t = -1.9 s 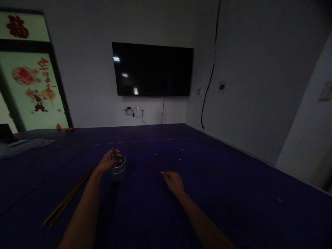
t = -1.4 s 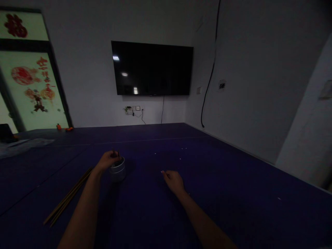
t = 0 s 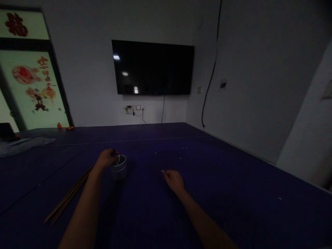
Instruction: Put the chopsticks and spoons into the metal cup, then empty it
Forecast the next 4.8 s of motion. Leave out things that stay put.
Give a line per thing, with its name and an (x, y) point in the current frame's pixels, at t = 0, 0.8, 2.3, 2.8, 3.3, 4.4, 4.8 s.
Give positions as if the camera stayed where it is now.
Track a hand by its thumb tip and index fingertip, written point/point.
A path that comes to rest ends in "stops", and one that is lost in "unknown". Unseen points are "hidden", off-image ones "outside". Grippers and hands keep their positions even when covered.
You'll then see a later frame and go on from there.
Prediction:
white ceramic spoon: hidden hidden hidden (95, 179) (87, 187) stops
long metal spoon: hidden hidden hidden (101, 174) (98, 182) stops

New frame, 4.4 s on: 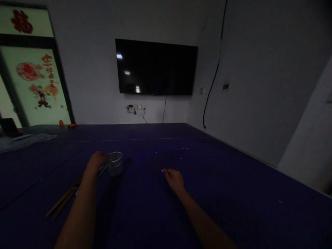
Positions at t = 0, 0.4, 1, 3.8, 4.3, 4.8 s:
bundle of wooden chopsticks: (71, 191) (71, 191) (71, 191) (91, 161) (150, 167) (149, 168)
left hand: (108, 156)/(106, 161) (126, 146)/(125, 156) (154, 197)/(151, 203) (93, 161)/(91, 153) (153, 167)/(154, 163) (154, 171)/(155, 169)
right hand: (164, 169)/(167, 179) (164, 169)/(168, 180) (154, 194)/(159, 198) (155, 192)/(159, 197) (147, 182)/(144, 174) (150, 182)/(146, 185)

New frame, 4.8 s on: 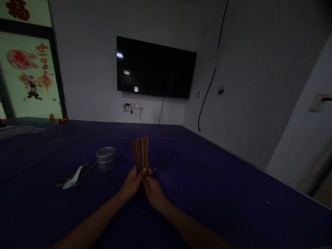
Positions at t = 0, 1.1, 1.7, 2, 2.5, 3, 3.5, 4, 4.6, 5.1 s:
bundle of wooden chopsticks: (142, 163) (141, 181) (142, 179) (140, 179) (138, 183) stops
left hand: (146, 167)/(148, 166) (145, 179)/(147, 177) (143, 184)/(149, 176) (140, 182)/(145, 171) (139, 180)/(145, 178) (137, 182)/(140, 174) (137, 181)/(140, 178) (135, 182)/(139, 174) (136, 179)/(139, 174) (137, 181)/(140, 176)
right hand: (142, 179)/(137, 182) (143, 184)/(141, 190) (146, 189)/(142, 194) (145, 188)/(140, 185) (140, 195)/(136, 193) (141, 194)/(134, 186) (142, 193)/(137, 181) (142, 193)/(134, 184) (141, 193)/(134, 191) (141, 193)/(135, 184)

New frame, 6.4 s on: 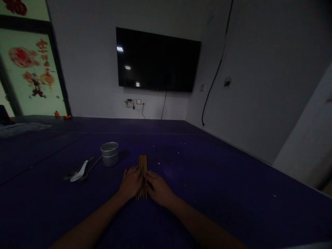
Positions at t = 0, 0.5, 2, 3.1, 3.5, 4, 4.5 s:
white ceramic spoon: (80, 172) (80, 172) (80, 172) (152, 169) (156, 172) (155, 172) (154, 175)
left hand: (141, 175)/(143, 168) (141, 176)/(143, 169) (117, 162)/(114, 166) (145, 175)/(148, 169) (145, 175)/(148, 166) (146, 180)/(150, 174) (147, 179)/(149, 174)
right hand: (146, 186)/(139, 177) (147, 184)/(140, 177) (146, 179)/(142, 173) (149, 173)/(145, 178) (159, 164)/(154, 171) (156, 171)/(151, 169) (156, 173)/(153, 173)

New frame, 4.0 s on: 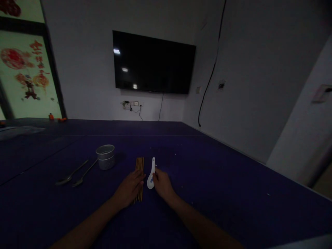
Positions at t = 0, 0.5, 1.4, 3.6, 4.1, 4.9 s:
long metal spoon: (72, 174) (72, 174) (72, 174) hidden (136, 154) (141, 165)
long metal spoon: (86, 174) (86, 174) (86, 174) hidden (146, 153) (168, 166)
right hand: (153, 173)/(148, 172) (153, 176)/(150, 176) (150, 177)/(147, 176) (150, 178)/(147, 179) (148, 172)/(144, 170) (162, 165)/(152, 170)

